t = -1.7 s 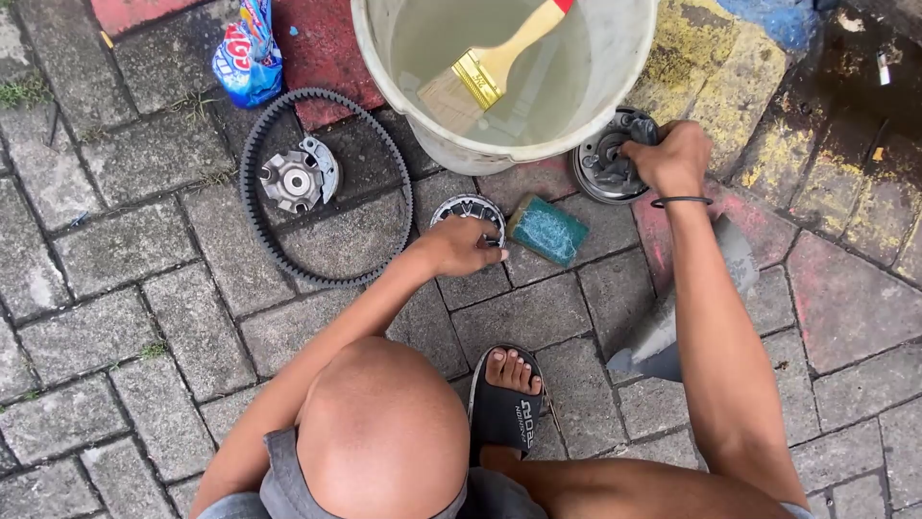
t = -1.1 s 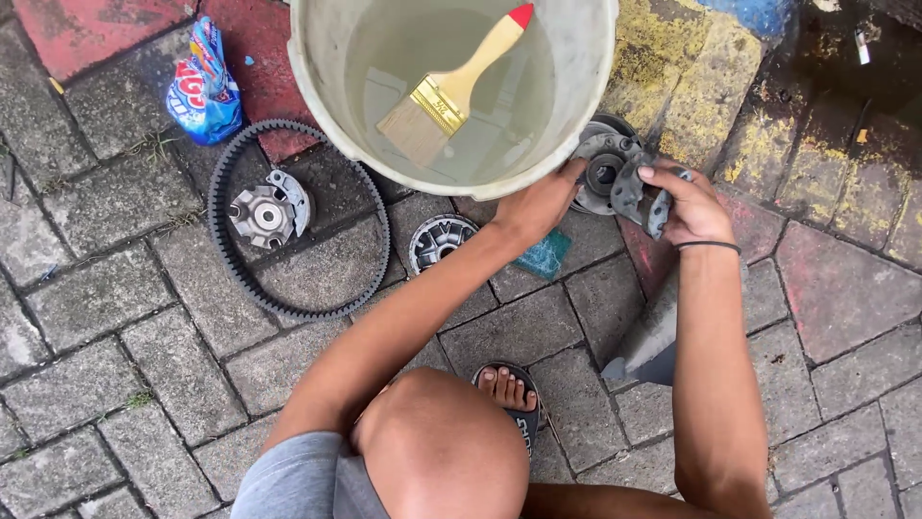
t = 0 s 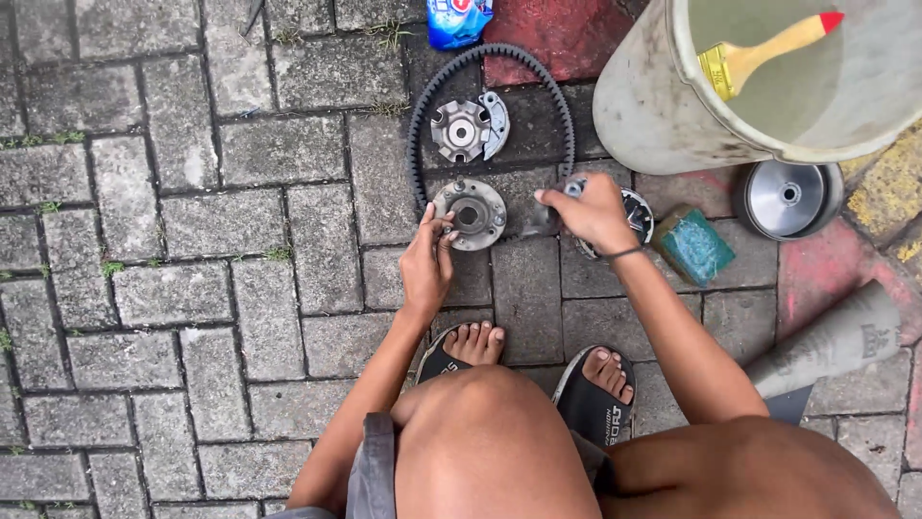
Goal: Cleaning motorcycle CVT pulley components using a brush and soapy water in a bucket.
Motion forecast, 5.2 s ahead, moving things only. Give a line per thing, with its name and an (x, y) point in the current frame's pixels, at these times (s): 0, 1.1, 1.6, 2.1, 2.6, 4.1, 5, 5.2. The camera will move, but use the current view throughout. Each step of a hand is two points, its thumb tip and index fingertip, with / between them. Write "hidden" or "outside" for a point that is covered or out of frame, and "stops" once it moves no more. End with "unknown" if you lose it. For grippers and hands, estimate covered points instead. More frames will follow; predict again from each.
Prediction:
finned metal pulley face: (785, 198) (785, 198) (783, 204) (778, 199) (866, 200) hidden (711, 39) (758, 14)
wooden paintbrush with red tip: (749, 59) (749, 59) (749, 59) (749, 59) (749, 59) (786, 70) outside outside
round metal clutch plate with pins: (468, 215) (546, 194) stops
pair of curved clutch shoes: (575, 189) (539, 149) stops
left hand: (449, 231)/(449, 228) (434, 227)/(430, 215) (532, 224)/(538, 211) (565, 222)/(574, 214) (562, 226)/(569, 210) unknown
right hand: (546, 196)/(556, 204) (560, 175)/(563, 158) (774, 210)/(832, 185) (761, 198)/(790, 204) outside/(906, 152) (800, 92)/(806, 63) outside outside

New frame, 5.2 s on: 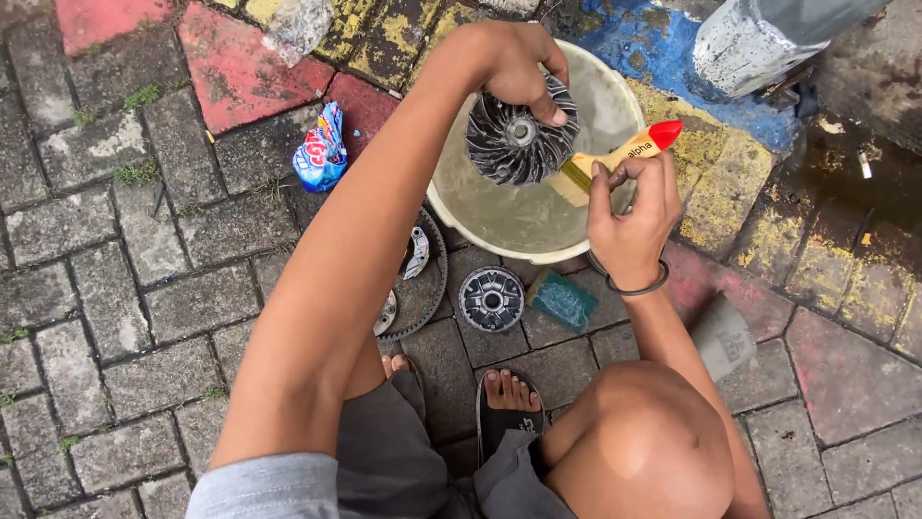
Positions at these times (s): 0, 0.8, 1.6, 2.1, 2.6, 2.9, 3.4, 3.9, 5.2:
finned metal pulley face: (521, 131) (497, 180) (495, 150) (505, 155) (572, 179) (606, 286) (571, 298) (576, 309) (575, 310)
wooden paintbrush with red tip: (608, 163) (615, 167) (600, 156) (676, 189) (648, 306) (657, 337) (655, 317) (677, 335) (616, 344)
blue detergent packet: (320, 150) (320, 150) (320, 150) (320, 150) (320, 150) (320, 150) (320, 150) (320, 150) (295, 158)
left hand: (560, 123)/(563, 79) (505, 150)/(513, 139) (524, 132)/(526, 107) (531, 131)/(535, 112) (591, 171)/(580, 162) (595, 276)/(584, 258) (559, 284)/(547, 273) (572, 297)/(550, 281) (312, 158)/(297, 141)
right hand: (605, 163)/(620, 179) (607, 163)/(626, 175) (596, 150)/(623, 139) (726, 181)/(734, 181) (685, 315)/(681, 322) (678, 338)/(678, 343) (686, 320)/(682, 322) (670, 329)/(681, 324) (608, 339)/(606, 324)

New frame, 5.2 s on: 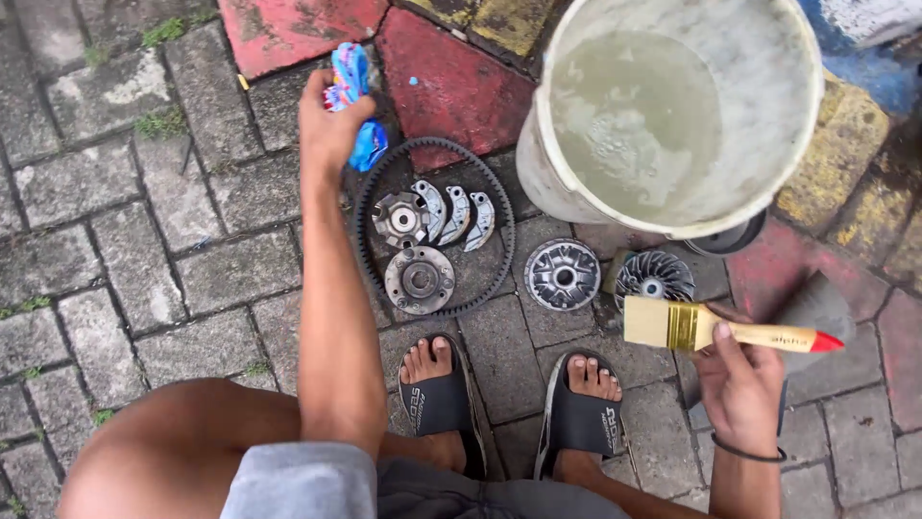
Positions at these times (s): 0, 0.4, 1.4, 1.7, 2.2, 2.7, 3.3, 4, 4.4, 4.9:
finned metal pulley face: (654, 284) (654, 284) (654, 284) (654, 284) (654, 284) (654, 284) (654, 292) (660, 300) (676, 320) (674, 335)
wooden paintbrush with red tip: (713, 330) (827, 369) (655, 331) (661, 333) (715, 343) (711, 347) (699, 343) (699, 347) (740, 350) (754, 350)
blue detergent packet: (354, 108) (531, 315) (593, 335) (596, 329) (609, 325) (566, 327) (575, 310) (601, 308) (621, 316) (569, 277)
left hand: (376, 108)/(357, 87) (545, 332)/(554, 281) (636, 334)/(598, 311) (632, 334)/(599, 303) (636, 339)/(609, 312) (613, 335)/(588, 315) (601, 336)/(589, 296) (618, 336)/(611, 281) (621, 338)/(635, 301) (609, 314)/(605, 299)
right hand: (719, 327)/(713, 309) (794, 350)/(803, 336) (648, 361)/(645, 335) (669, 361)/(655, 309) (690, 365)/(696, 319) (685, 367)/(694, 351) (665, 323)/(679, 321) (673, 327)/(685, 323) (698, 351)/(716, 337) (704, 367)/(723, 347)

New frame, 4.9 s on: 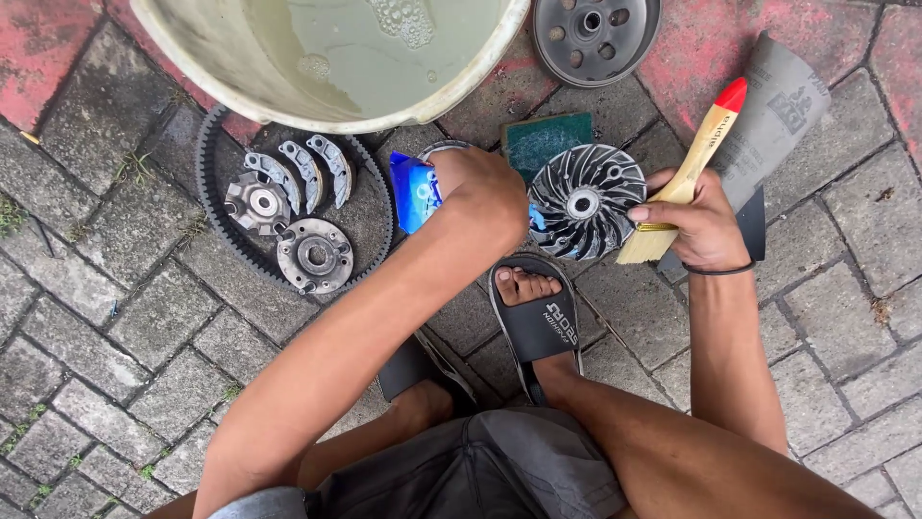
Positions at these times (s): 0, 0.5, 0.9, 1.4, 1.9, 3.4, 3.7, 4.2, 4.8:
finned metal pulley face: (585, 202) (591, 216) (584, 185) (593, 169) (569, 201) (585, 209) (587, 178) (592, 184) (569, 223)
wooden paintbrush with red tip: (680, 180) (673, 185) (669, 186) (676, 172) (659, 186) (671, 180) (688, 177) (667, 186) (642, 205)
blue detergent packet: (425, 195) (501, 196) (512, 203) (507, 204) (427, 205) (495, 229) (499, 227) (488, 223) (432, 207)
left hand: (478, 220)/(479, 200) (534, 207)/(533, 144) (561, 217)/(551, 140) (525, 237)/(509, 190) (508, 232)/(489, 228) (544, 257)/(561, 168) (547, 242)/(523, 163) (515, 253)/(512, 206) (481, 239)/(475, 234)
right hand: (630, 224)/(644, 191) (641, 222)/(647, 192) (648, 179)/(637, 173) (626, 191)/(639, 150) (611, 219)/(618, 178) (629, 216)/(628, 176) (646, 193)/(647, 160) (633, 180)/(651, 187) (611, 217)/(621, 219)

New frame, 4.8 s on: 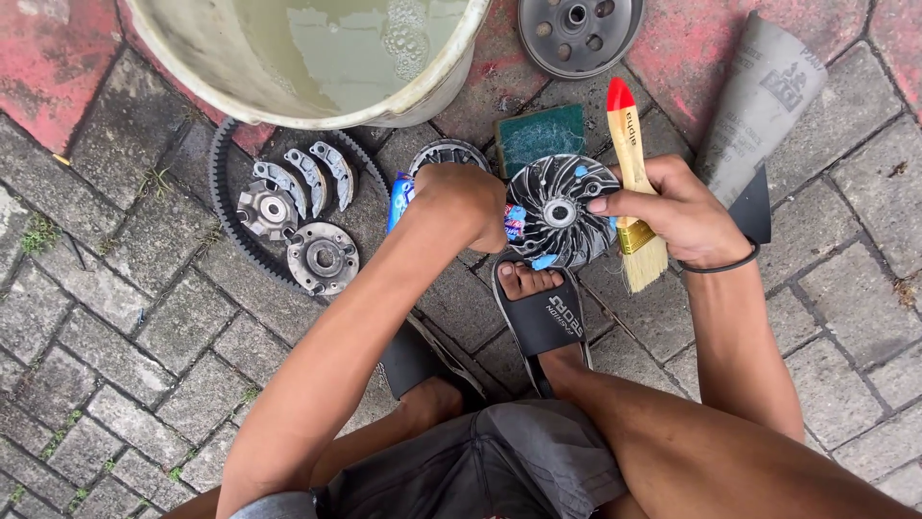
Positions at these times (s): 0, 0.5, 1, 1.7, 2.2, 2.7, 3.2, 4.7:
finned metal pulley face: (562, 212) (593, 206) (638, 189) (671, 164) (669, 130) (461, 238) (335, 304) (391, 307)
wooden paintbrush with red tip: (634, 190) (667, 184) (723, 163) (766, 141) (770, 129) (600, 157) outside (376, 353)
blue detergent packet: (432, 206) (447, 173) (485, 146) (540, 166) (546, 146) (550, 200) stops
left hand: (474, 231)/(470, 227) (506, 223)/(506, 204) (542, 198)/(541, 176) (544, 204)/(551, 138) (566, 144)/(507, 116) (382, 195)/(439, 159) (273, 318)/(286, 249) (347, 294)/(368, 276)
right hand: (603, 203)/(614, 206) (623, 205)/(683, 205) (678, 187)/(715, 184) (725, 154)/(734, 156) (723, 128)/(744, 136) (531, 140)/(543, 144) (347, 31)/(356, 25) (368, 366)/(350, 357)

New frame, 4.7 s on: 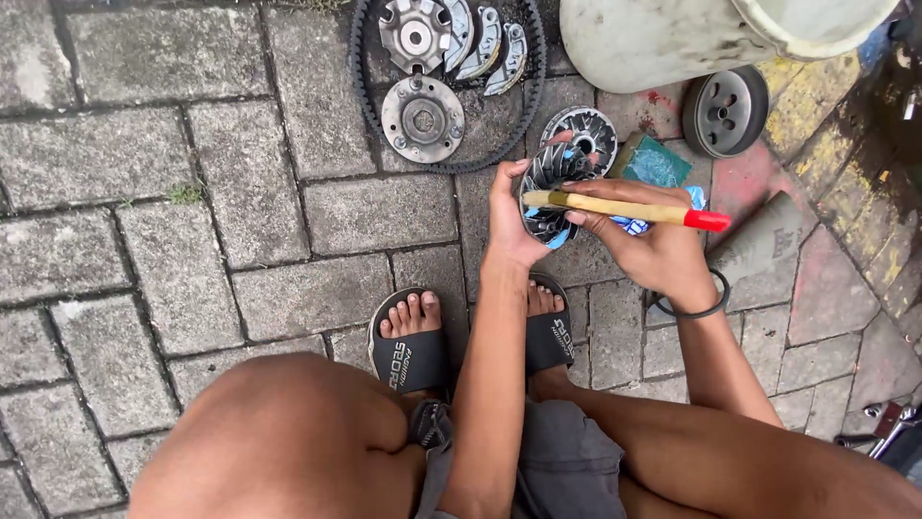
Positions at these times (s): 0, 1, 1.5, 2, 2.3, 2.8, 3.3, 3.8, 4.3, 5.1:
finned metal pulley face: (556, 195) (536, 187) (534, 197) (529, 203) (535, 206) (535, 207) (535, 206) (532, 201) stops
wooden paintbrush with red tip: (612, 208) (602, 213) (598, 223) (591, 234) (599, 237) (598, 229) (596, 221) (581, 236) (590, 229) (607, 237)
left hand: (520, 156)/(562, 155) (501, 150)/(553, 125) (498, 157)/(548, 136) (495, 162)/(529, 167) (495, 159)/(527, 168) (504, 164)/(538, 174) (512, 155)/(549, 158) (498, 166)/(542, 147) (500, 153)/(551, 165) (503, 159)/(543, 168)
right hand: (565, 219)/(567, 199) (565, 217)/(562, 201) (563, 231)/(553, 219) (563, 238)/(549, 230) (559, 241)/(549, 231) (558, 236)/(556, 224) (565, 227)/(560, 217) (563, 234)/(554, 227) (568, 231)/(558, 222) (594, 246)/(570, 232)

